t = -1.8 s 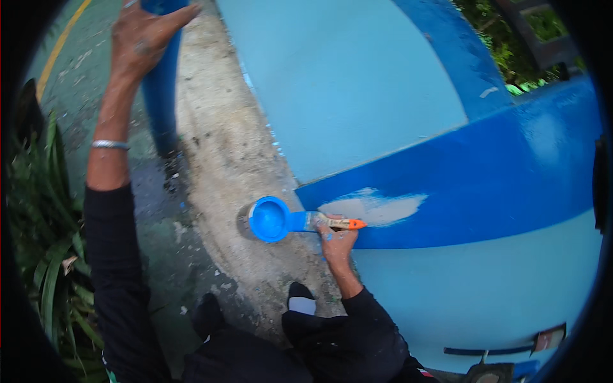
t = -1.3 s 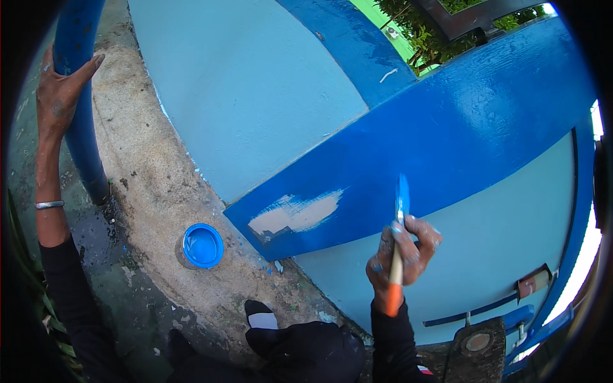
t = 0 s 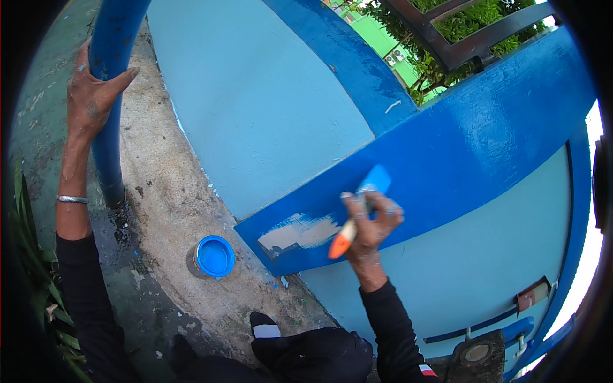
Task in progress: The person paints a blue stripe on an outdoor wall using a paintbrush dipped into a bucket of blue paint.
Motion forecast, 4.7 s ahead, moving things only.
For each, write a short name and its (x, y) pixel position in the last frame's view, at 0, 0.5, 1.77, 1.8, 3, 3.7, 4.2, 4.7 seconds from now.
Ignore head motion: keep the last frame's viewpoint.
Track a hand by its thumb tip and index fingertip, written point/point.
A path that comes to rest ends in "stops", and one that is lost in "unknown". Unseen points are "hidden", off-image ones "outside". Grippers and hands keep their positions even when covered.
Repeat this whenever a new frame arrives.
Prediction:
paintbrush with orange-tipped handle: (360, 211) (347, 195) (274, 234) (269, 236) (231, 250) (267, 252) (332, 263) (358, 266)
left hand: (130, 69)/(105, 36) (134, 68)/(109, 34) (137, 65)/(112, 31) (137, 65)/(111, 31) (223, 283)/(197, 240) (224, 278)/(202, 242) (218, 280)/(196, 244) (217, 280)/(195, 244)
right hand: (347, 208)/(344, 198) (331, 190)/(333, 181) (273, 237)/(263, 228) (269, 239)/(261, 230) (223, 255)/(227, 249) (260, 252)/(264, 246) (322, 265)/(332, 259) (352, 261)/(354, 257)

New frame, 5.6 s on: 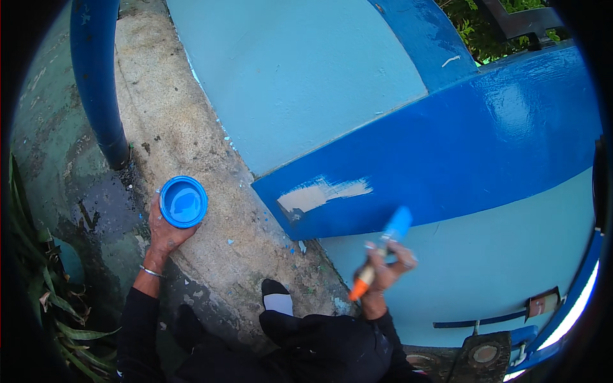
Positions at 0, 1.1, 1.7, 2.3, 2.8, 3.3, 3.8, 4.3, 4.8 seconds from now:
paintbrush with orange-tipped handle: (381, 251) (310, 254) (370, 242) (279, 249) (320, 233) (321, 217) (296, 225) (254, 202) (255, 205)
small can of blue paint: (183, 202) hidden (183, 196) (184, 197) (184, 196) (187, 196) (184, 195) (206, 209) (217, 216)
right hand: (363, 246)/(365, 244) (301, 260)/(299, 254) (348, 232)/(348, 230) (276, 253)/(270, 245) (306, 228)/(307, 225) (313, 213)/(311, 208) (289, 229)/(284, 222) (247, 207)/(253, 195) (244, 206)/(250, 198)

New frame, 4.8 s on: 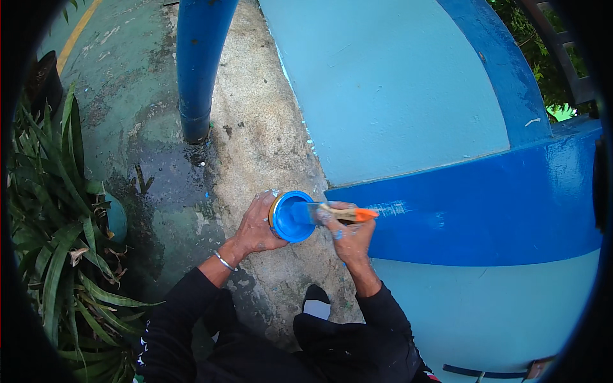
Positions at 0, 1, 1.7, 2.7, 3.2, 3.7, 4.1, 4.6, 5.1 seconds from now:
paintbrush with orange-tipped handle: (330, 214) (391, 232) (335, 233) (381, 212) (345, 229) (360, 227) (324, 242) (365, 248) (418, 256)
small can of blue paint: (292, 216) (280, 196) (276, 195) stops
left hand: (289, 240)/(281, 194) (282, 219)/(263, 176) (278, 221)/(262, 176) stops
right hand: (320, 212)/(326, 206) (386, 231)/(391, 225) (335, 235)/(331, 224) (367, 205)/(369, 198) (344, 231)/(342, 221) (346, 231)/(344, 223) (320, 247)/(316, 238) (357, 247)/(355, 242) (403, 243)/(407, 241)

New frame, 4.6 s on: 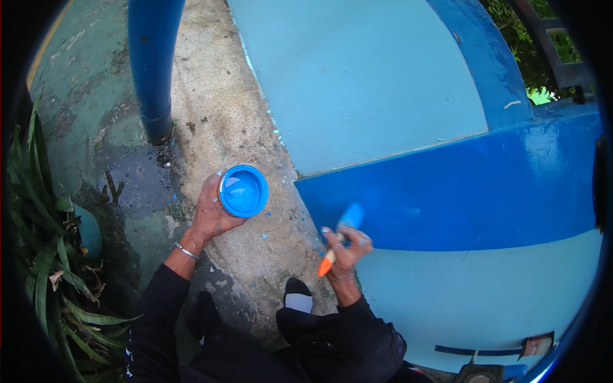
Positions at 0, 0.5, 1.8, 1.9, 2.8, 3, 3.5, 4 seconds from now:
paintbrush with orange-tipped handle: (340, 238) (396, 243) (337, 245) (345, 236) (332, 226) (341, 232) (424, 261) (373, 264)
small can of blue paint: (242, 191) (242, 192) (241, 190) (242, 194) (284, 225) (288, 223) (274, 213) (250, 192)
left hand: (248, 215)/(228, 172) (246, 215)/(225, 173) (247, 215)/(224, 172) (248, 217)/(226, 174) (280, 249)/(276, 202) (280, 245)/(276, 199) (274, 238)/(264, 192) (254, 218)/(231, 172)
right hand: (331, 237)/(329, 232) (379, 231)/(383, 229) (329, 247)/(329, 234) (332, 241)/(341, 226) (326, 224)/(330, 220) (335, 227)/(339, 225) (430, 273)/(434, 262) (370, 262)/(371, 258)

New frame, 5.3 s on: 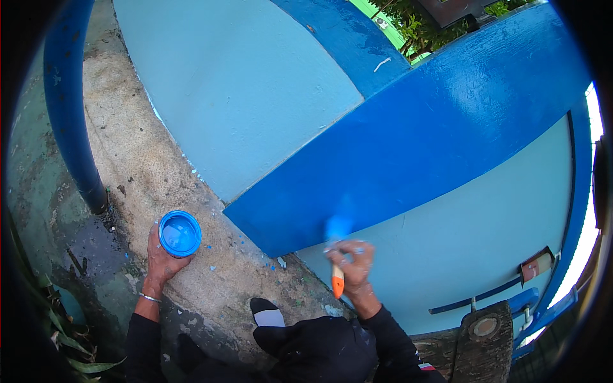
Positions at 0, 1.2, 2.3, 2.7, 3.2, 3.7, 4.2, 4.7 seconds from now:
paintbrush with orange-tipped handle: (338, 255) (387, 157) (283, 185) (234, 228) (319, 191) (195, 216) (213, 214) (226, 214)
right hand: (334, 249)/(335, 246) (369, 148)/(375, 141) (280, 193)/(269, 184) (234, 235)/(225, 229) (299, 187)/(305, 183) (187, 224)/(191, 215) (206, 214)/(212, 211) (224, 212)/(230, 207)

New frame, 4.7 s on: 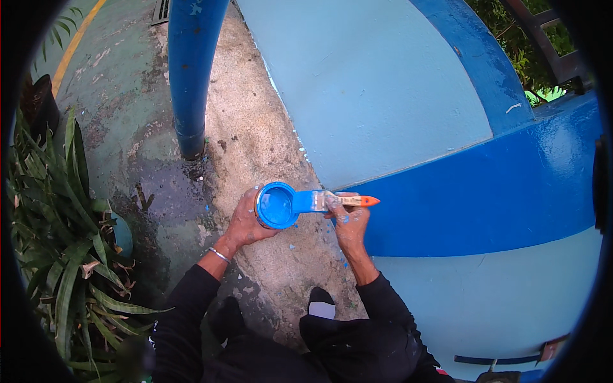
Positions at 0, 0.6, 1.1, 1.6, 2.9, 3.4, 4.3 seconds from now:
paintbrush with orange-tipped handle: (331, 201) (367, 237) (332, 248) (319, 219) (338, 226) (430, 223) (455, 189)
right hand: (331, 199)/(337, 197) (368, 234)/(371, 226) (329, 255)/(328, 250) (320, 224)/(317, 219) (340, 231)/(336, 222) (415, 222)/(417, 214) (444, 188)/(448, 178)

